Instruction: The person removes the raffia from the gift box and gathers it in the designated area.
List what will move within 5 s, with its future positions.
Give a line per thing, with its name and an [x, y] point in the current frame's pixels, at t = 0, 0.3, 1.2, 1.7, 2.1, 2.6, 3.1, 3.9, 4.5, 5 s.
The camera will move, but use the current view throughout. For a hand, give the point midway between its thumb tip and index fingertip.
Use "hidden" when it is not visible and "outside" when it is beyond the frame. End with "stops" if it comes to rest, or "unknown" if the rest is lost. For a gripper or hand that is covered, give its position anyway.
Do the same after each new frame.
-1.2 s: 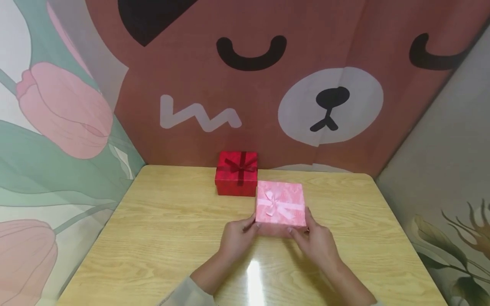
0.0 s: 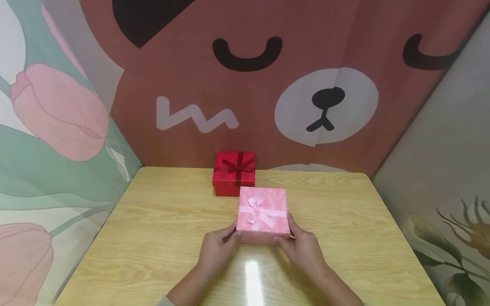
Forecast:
pink gift box base: [262, 239] [258, 238] [257, 238] [260, 216] stops
pink box lid with bow: [263, 211] [259, 210] [258, 210] [259, 205] [255, 201] [248, 200] [238, 198] [215, 198] [198, 199] [189, 199]
left hand: [243, 227] [239, 227] [238, 229] [238, 225] [233, 221] [226, 220] [215, 219] [191, 217] [174, 220] [163, 219]
right hand: [282, 224] [279, 223] [278, 223] [281, 220] [277, 215] [270, 214] [260, 211] [237, 209] [222, 209] [213, 208]

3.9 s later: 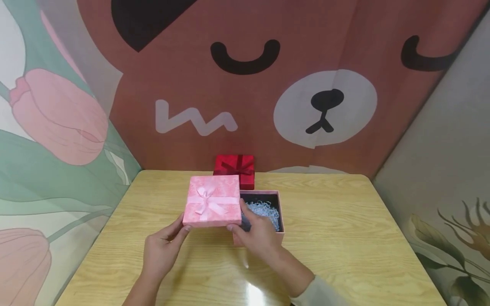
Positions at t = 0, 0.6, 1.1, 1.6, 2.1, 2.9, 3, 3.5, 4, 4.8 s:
pink box lid with bow: [213, 201] [197, 202] [187, 202] [178, 204] [173, 209] [171, 209] [172, 209] [174, 209] [176, 206] [181, 205]
left hand: [189, 221] [172, 224] [162, 223] [151, 223] [146, 219] [146, 215] [147, 214] [150, 212] [154, 213] [167, 214]
right hand: [235, 212] [221, 212] [211, 211] [202, 213] [198, 212] [193, 215] [193, 215] [193, 216] [193, 215] [201, 213]

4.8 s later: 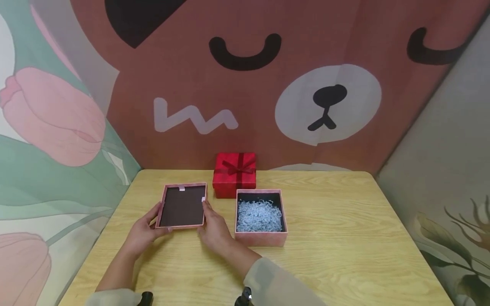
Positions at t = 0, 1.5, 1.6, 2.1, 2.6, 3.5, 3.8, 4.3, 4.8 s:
left hand: [168, 215] [169, 213] [168, 213] [168, 209] [178, 207] [199, 208] [208, 210] [222, 212] [235, 218]
right hand: [202, 213] [205, 212] [205, 211] [204, 209] [202, 206] [220, 203] [232, 202] [245, 203] [254, 206]

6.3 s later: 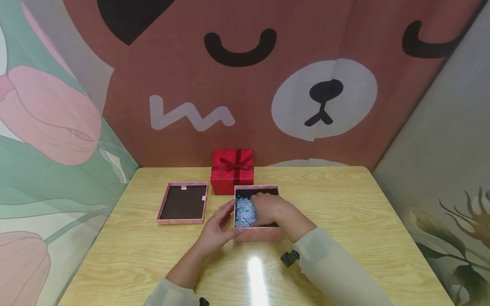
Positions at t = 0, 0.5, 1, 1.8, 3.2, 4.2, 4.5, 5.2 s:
light blue raffia bunch: [246, 212] [244, 211] [243, 213] [245, 217] [257, 208] [280, 197] [288, 195] [305, 193]
right hand: [251, 215] [245, 214] [242, 216] [245, 223] [253, 206] [276, 192] [284, 189] [303, 186]

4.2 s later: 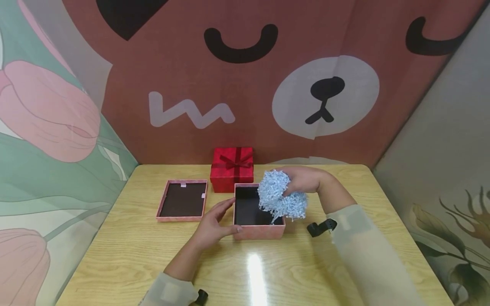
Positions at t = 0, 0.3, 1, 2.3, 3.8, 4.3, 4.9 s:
light blue raffia bunch: [280, 196] [288, 194] [305, 192] [329, 200] stops
right hand: [276, 191] [284, 188] [303, 184] [332, 190] [333, 188] [336, 185] [325, 186]

